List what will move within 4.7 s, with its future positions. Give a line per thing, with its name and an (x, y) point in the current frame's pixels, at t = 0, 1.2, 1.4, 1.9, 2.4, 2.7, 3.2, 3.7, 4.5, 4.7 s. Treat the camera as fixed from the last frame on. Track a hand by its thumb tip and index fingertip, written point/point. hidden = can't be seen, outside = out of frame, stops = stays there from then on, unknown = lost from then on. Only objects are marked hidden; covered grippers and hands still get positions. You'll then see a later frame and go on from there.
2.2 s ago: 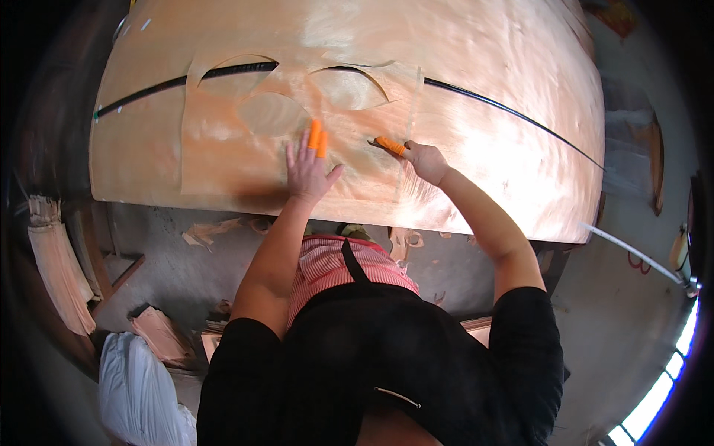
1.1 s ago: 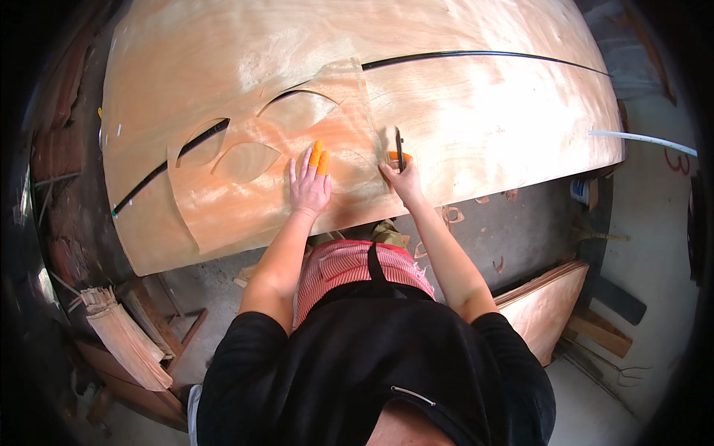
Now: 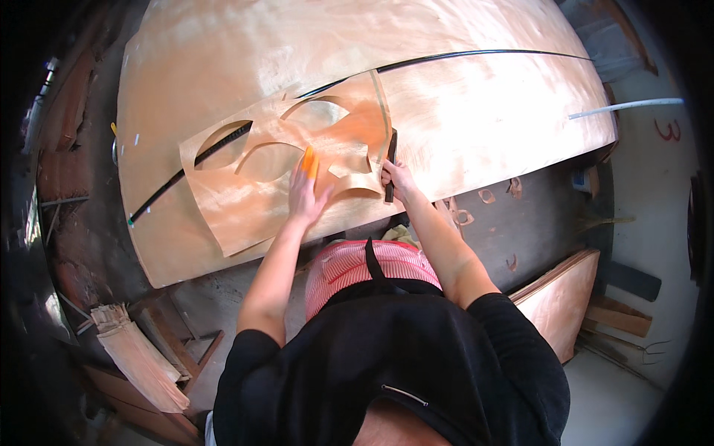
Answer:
dark flat knife: (392, 164) (387, 166) (387, 165) (492, 165) (615, 101) (614, 107) (626, 130) (564, 104) (503, 174) (455, 184)
veneer scrap with leaf-shaped holes: (290, 162) (254, 33) stops
white tape strip: (614, 108) (614, 108) (614, 108) (614, 108) (614, 108) (621, 97) (627, 121) (570, 102) (499, 187) (455, 204)
left hand: (333, 188)/(317, 158) (370, 196)/(363, 169) (372, 203)/(365, 170) (368, 206)/(363, 172) (364, 198)/(353, 168) (363, 200)/(345, 172) (371, 198)/(347, 174) (376, 198)/(351, 174) (381, 197)/(367, 171) (384, 201)/(378, 174)
right hand: (382, 158)/(386, 162) (378, 160)/(370, 157) (379, 159)/(372, 157) (480, 165)/(475, 163) (604, 92)/(607, 92) (611, 97)/(606, 90) (623, 117)/(617, 109) (566, 91)/(561, 86) (494, 178)/(493, 179) (449, 194)/(448, 190)

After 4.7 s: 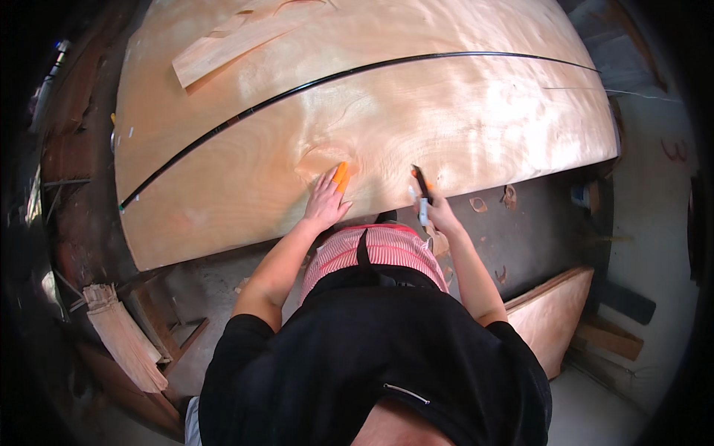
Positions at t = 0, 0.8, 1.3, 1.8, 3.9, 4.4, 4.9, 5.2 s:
dark flat knife: (425, 190) (369, 162) (387, 179) (390, 184) (396, 182) (439, 192) (414, 203) (398, 196)
white tape strip: (423, 210) (366, 180) (373, 187) (373, 189) (381, 184) (429, 197) (388, 201) (371, 197)
left hand: (350, 202)/(345, 175) (360, 199)/(358, 172) (363, 202)/(362, 176) (361, 207)/(364, 177) (362, 207)/(365, 178) (361, 207)/(365, 180) (334, 208)/(326, 179) (333, 206)/(324, 177)
right hand: (418, 199)/(417, 195) (368, 170)/(375, 165) (381, 190)/(381, 187) (378, 195)/(377, 190) (399, 189)/(403, 189) (426, 200)/(428, 205) (401, 208)/(403, 216) (385, 203)/(387, 209)

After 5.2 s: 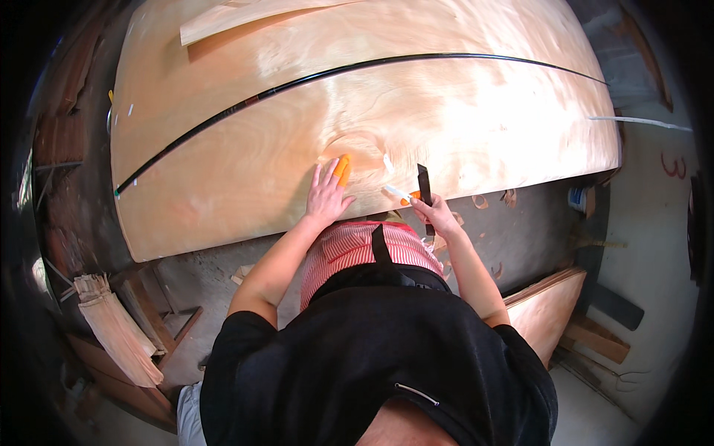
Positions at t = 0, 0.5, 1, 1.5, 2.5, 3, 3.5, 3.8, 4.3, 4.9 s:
dark flat knife: (425, 194) (381, 166) (358, 144) (352, 151) (383, 136) (367, 134) (384, 167) (385, 187) (418, 207) (388, 222)
white tape strip: (398, 193) (352, 171) (326, 144) (328, 161) (360, 131) (357, 142) (369, 169) (369, 186) (382, 184) (382, 184)
left hand: (354, 199)/(347, 169) (351, 202)/(343, 174) (347, 197)/(333, 172) (333, 191)/(311, 165) (359, 180)/(347, 154) (349, 159)/(347, 149) (350, 176)/(348, 159) (365, 209)/(363, 180) (323, 196)/(311, 174) (303, 217)/(276, 195)
right hand: (412, 200)/(413, 206) (367, 175)/(373, 183) (343, 149)/(344, 155) (344, 164)/(350, 170) (371, 138)/(369, 145) (360, 146)/(363, 152) (375, 173)/(375, 181) (375, 187)/(373, 197) (409, 214)/(411, 219) (380, 229)/(382, 232)

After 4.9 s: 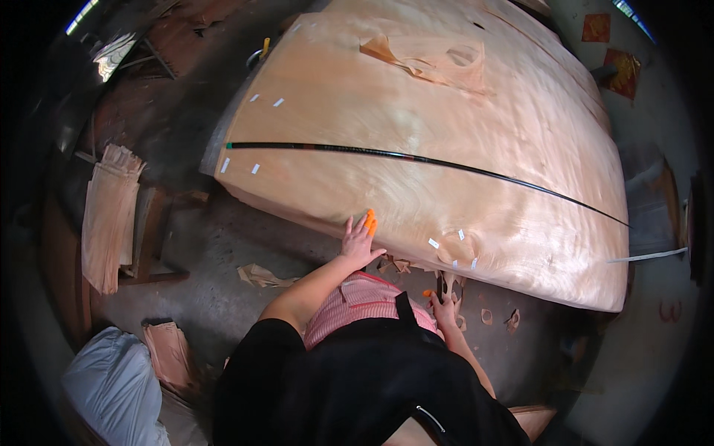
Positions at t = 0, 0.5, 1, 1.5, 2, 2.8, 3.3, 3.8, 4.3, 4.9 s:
dark flat knife: (440, 290) (398, 298) (335, 224) (246, 192) (194, 126) (220, 111) (236, 83) (253, 64) (248, 61) (283, 32)
veneer scrap with leaf-shaped holes: (426, 61) (426, 61) (426, 61) (426, 61) (426, 61) (417, 57) (417, 48) (430, 30) (434, 20) (435, 19)
long black rod: (435, 162) (435, 162) (399, 222) (343, 185) (318, 122) (321, 61) (335, 50) (348, 2) (360, 1) (340, 25)
large patched veneer sheet: (441, 151) (441, 151) (441, 151) (441, 151) (441, 151) (441, 151) (441, 151) (441, 151) (441, 151) (347, 13)
left hand: (383, 249)/(374, 219) (288, 302)/(276, 285) (237, 280)/(233, 267) (173, 213)/(166, 193) (168, 147)/(166, 142) (209, 86)/(211, 89) (213, 70)/(213, 72) (265, 13)/(261, 15) (283, 13)/(280, 14) (269, 38)/(272, 41)
right hand: (431, 293)/(429, 297) (389, 294)/(386, 298) (327, 216)/(326, 215) (239, 186)/(242, 194) (191, 132)/(192, 131) (212, 112)/(216, 112) (232, 87)/(237, 85) (248, 63)/(252, 65) (244, 60)/(248, 63) (277, 36)/(287, 31)

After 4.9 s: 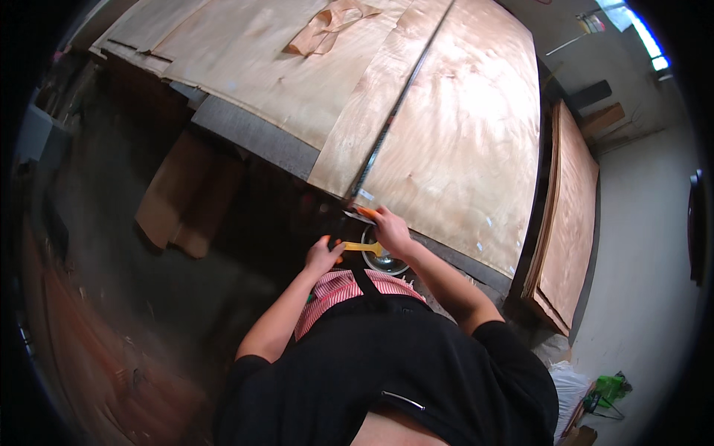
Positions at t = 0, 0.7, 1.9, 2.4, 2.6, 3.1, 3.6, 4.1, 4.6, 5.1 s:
dark flat knife: (361, 217) (413, 186) (470, 234) (530, 268) (546, 291) (568, 320) (586, 324) stops
long black rod: (385, 132) (429, 131) (458, 274) (517, 297) (535, 314) (557, 338) (578, 338) stops
large patched veneer sheet: (441, 117) (452, 121) (481, 126) (485, 136) (500, 158) (535, 197) (550, 215) (561, 235) (566, 243) (567, 239)
left hand: (342, 245)/(333, 243) (363, 278)/(363, 279) (464, 290)/(454, 271) (465, 275)/(459, 273) (493, 277)/(487, 276) (515, 281)/(507, 286) (526, 276)/(519, 288) (539, 285)/(539, 286) (557, 286)/(556, 285) (558, 292)/(558, 294)
right hand: (376, 226)/(364, 211) (418, 191)/(413, 187) (464, 239)/(464, 235) (524, 265)/(522, 273) (543, 287)/(541, 290) (563, 317)/(563, 318) (582, 322)/(582, 319) (585, 329)/(585, 329) stops

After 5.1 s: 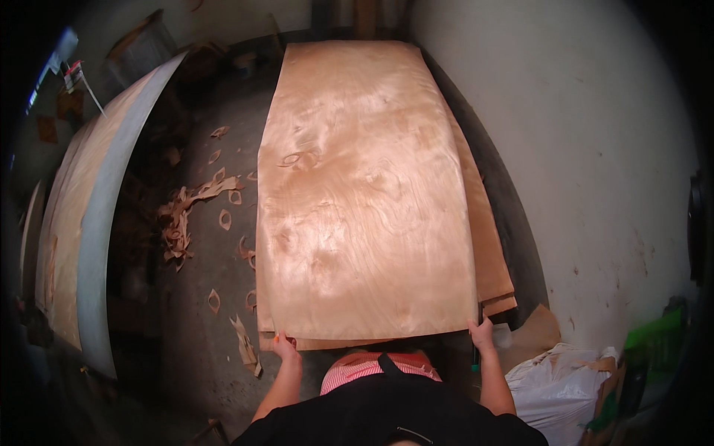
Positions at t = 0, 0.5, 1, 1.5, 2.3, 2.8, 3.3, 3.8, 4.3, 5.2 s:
dark flat knife: (481, 316) (479, 294) (487, 296) (477, 295) (467, 296) (461, 301) (473, 325) hidden hidden hidden
long black rod: (475, 358) (479, 334) (490, 328) (479, 325) (469, 326) (462, 328) (473, 330) (508, 339) (473, 234) (360, 250)
large patched veneer sheet: (359, 184) (371, 182) (354, 221) (348, 235) (346, 239) (357, 242) (365, 247) (400, 216) (393, 202) (393, 202)
left hand: (280, 328)/(282, 331) (299, 317)/(304, 322) (317, 330)/(324, 333) (280, 331)/(283, 327) (287, 329)/(290, 331) (315, 340)/(314, 346) (343, 326)/(345, 327) (336, 326)/(336, 330) (383, 350)/(376, 353) (286, 389)/(283, 388)
right hand: (470, 319)/(472, 317) (472, 299)/(476, 297) (481, 300)/(489, 296) (471, 301)/(480, 296) (462, 304)/(468, 303) (455, 309)/(465, 302) (466, 326)/(470, 328) (504, 353)/(508, 357) (484, 363)/(490, 364) (395, 396)/(401, 391)

